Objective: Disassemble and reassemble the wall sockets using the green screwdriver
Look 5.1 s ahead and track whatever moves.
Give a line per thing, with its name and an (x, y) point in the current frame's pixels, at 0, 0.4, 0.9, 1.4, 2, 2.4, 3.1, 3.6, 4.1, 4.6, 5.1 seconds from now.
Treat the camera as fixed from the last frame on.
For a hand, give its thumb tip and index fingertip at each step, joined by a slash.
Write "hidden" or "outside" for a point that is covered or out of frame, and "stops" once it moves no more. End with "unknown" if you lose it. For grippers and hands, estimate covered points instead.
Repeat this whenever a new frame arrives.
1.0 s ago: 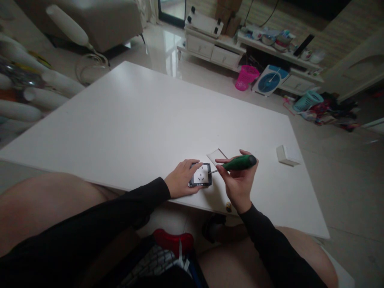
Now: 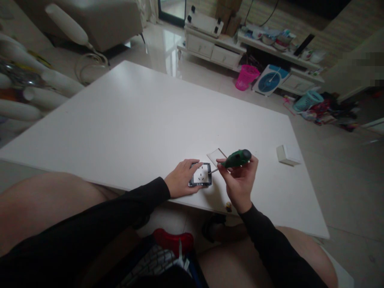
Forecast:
green screwdriver: (233, 161) (236, 161) (231, 157) (237, 158) (231, 155) (232, 157) (221, 175) (215, 179) (211, 183) (212, 183) (214, 183)
right hand: (218, 166)/(237, 155) (219, 165)/(238, 155) (220, 164)/(239, 152) (222, 162)/(235, 157) (229, 162)/(239, 153) (219, 163)/(237, 153) (218, 177)/(215, 178) (214, 181)/(210, 176) (215, 178)/(213, 178) (215, 179)/(213, 179) (215, 183)/(213, 181)

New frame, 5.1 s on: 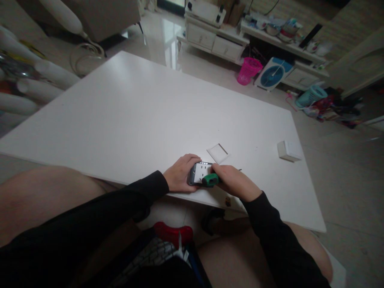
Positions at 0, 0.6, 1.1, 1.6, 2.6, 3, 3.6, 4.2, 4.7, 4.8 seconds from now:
green screwdriver: (214, 178) (229, 172) (218, 168) (222, 165) (224, 163) (223, 164) (224, 165) (227, 164) (232, 160) (232, 160)
dark socket module with white face: (202, 173) (198, 167) (192, 162) (195, 168) (197, 166) (199, 165) (199, 167) (201, 167) (208, 163) (208, 164)
left hand: (198, 187)/(203, 163) (198, 175)/(200, 159) (192, 155)/(197, 158) (195, 164)/(200, 161) (194, 164)/(200, 161) (196, 166)/(202, 162) (197, 166)/(201, 162) (194, 160)/(200, 162) (192, 162)/(196, 159) (192, 163)/(196, 160)
right hand: (215, 179)/(213, 177) (220, 173)/(208, 162) (203, 168)/(204, 168) (206, 165)/(209, 169) (212, 166)/(211, 165) (207, 163)/(210, 163) (208, 164)/(211, 163) (210, 163)/(214, 163) (218, 160)/(223, 160) (217, 161)/(222, 160)

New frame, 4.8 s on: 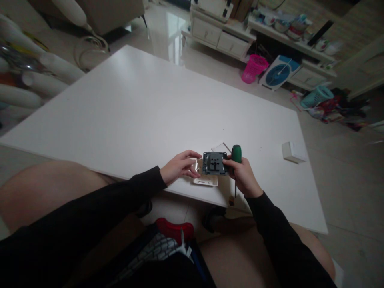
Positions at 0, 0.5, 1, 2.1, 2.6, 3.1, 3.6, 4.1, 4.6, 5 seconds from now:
green screwdriver: (236, 159) (233, 159) (232, 159) (243, 156) stops
dark socket module with white face: (214, 163) (212, 164) (213, 162) (220, 153) stops
cream socket back box: (204, 176) (204, 176) (204, 176) (205, 176) (202, 167) stops
left hand: (197, 161)/(200, 158) (202, 171)/(200, 161) (203, 170)/(199, 165) (199, 187)/(207, 165) (196, 178)/(203, 158) (195, 180)/(204, 162) (200, 179)/(206, 178) (201, 179)/(205, 177) (199, 181)/(203, 173) (194, 181)/(197, 177)
right hand: (222, 160)/(226, 159) (219, 163)/(222, 162) (218, 163)/(221, 162) (228, 155)/(233, 154) stops

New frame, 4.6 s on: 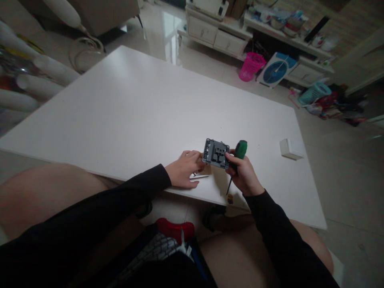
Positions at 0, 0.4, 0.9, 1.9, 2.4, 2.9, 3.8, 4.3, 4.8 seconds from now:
green screwdriver: (239, 154) (239, 154) (240, 154) (240, 154) (240, 155) (240, 154) (246, 153) (250, 151) (229, 158)
dark socket module with white face: (216, 154) (216, 153) (216, 154) (216, 153) (216, 154) (217, 153) (222, 149) (227, 145) (206, 155)
left hand: (197, 180)/(201, 172) (193, 180)/(196, 177) (190, 180)/(196, 174) (189, 179)/(195, 175) (189, 180)/(195, 177) (188, 178)/(198, 171) (189, 178)/(198, 167) (192, 176)/(202, 155) (197, 160)/(199, 152)
right hand: (223, 153)/(229, 153) (224, 153)/(230, 153) (225, 154)/(230, 153) (224, 154)/(230, 153) (225, 153)/(230, 153) (225, 153)/(230, 153) (230, 150)/(237, 150) (234, 146)/(241, 146) (214, 155)/(216, 153)

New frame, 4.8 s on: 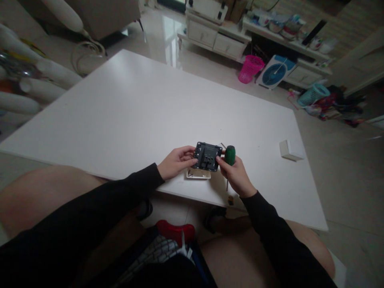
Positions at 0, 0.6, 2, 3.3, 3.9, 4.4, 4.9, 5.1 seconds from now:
green screwdriver: (230, 160) (237, 156) (228, 156) (221, 163) (223, 159) (225, 158) (228, 157) (228, 157)
dark socket module with white face: (207, 157) (201, 160) (196, 170) (195, 167) (195, 166) (183, 139) (134, 100) (104, 88)
cream socket back box: (198, 173) (198, 173) (198, 173) (198, 167) (198, 164) (185, 137) (132, 96) (101, 86)
thin white socket cover frame: (221, 147) (221, 147) (219, 151) (199, 159) (197, 162) (183, 135) (134, 96) (108, 87)
left hand: (198, 161)/(199, 153) (193, 157)/(198, 156) (190, 165)/(198, 168) (190, 177)/(194, 139) (191, 174)/(198, 151) (181, 148)/(179, 129) (142, 113)/(127, 95) (121, 101)/(102, 87)
right hand: (215, 156)/(216, 155) (223, 151)/(223, 152) (224, 159)/(225, 161) (209, 167)/(209, 166) (214, 161)/(217, 162) (215, 159)/(220, 163) (218, 157)/(219, 160) (218, 157)/(220, 160)

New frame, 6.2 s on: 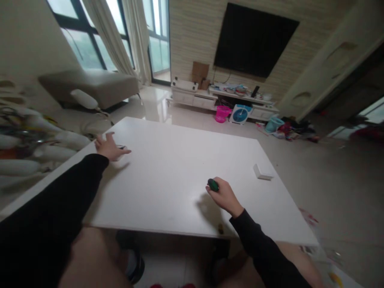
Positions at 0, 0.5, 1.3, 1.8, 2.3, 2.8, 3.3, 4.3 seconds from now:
green screwdriver: (214, 186) (268, 167) (230, 185) (212, 202) (210, 210) (219, 201) (223, 191) (237, 185)
white boxed wall socket: (263, 172) (261, 171) (215, 183) (198, 196) (194, 205) (195, 198) (195, 199) (190, 204)
white socket faceplate: (265, 170) (263, 169) (219, 180) (202, 193) (202, 204) (210, 197) (216, 193) (220, 194)
left hand: (137, 150)/(117, 136) (172, 194)/(180, 183) (195, 207)/(196, 190) (199, 210)/(196, 181) (199, 227)/(200, 192) (197, 215)/(195, 187) (191, 213)/(193, 189) (182, 219)/(197, 192)
right hand: (209, 187)/(211, 189) (261, 167)/(266, 170) (218, 190)/(224, 174) (198, 209)/(205, 188) (199, 221)/(201, 192) (209, 207)/(211, 185) (217, 198)/(220, 187) (229, 183)/(228, 177)

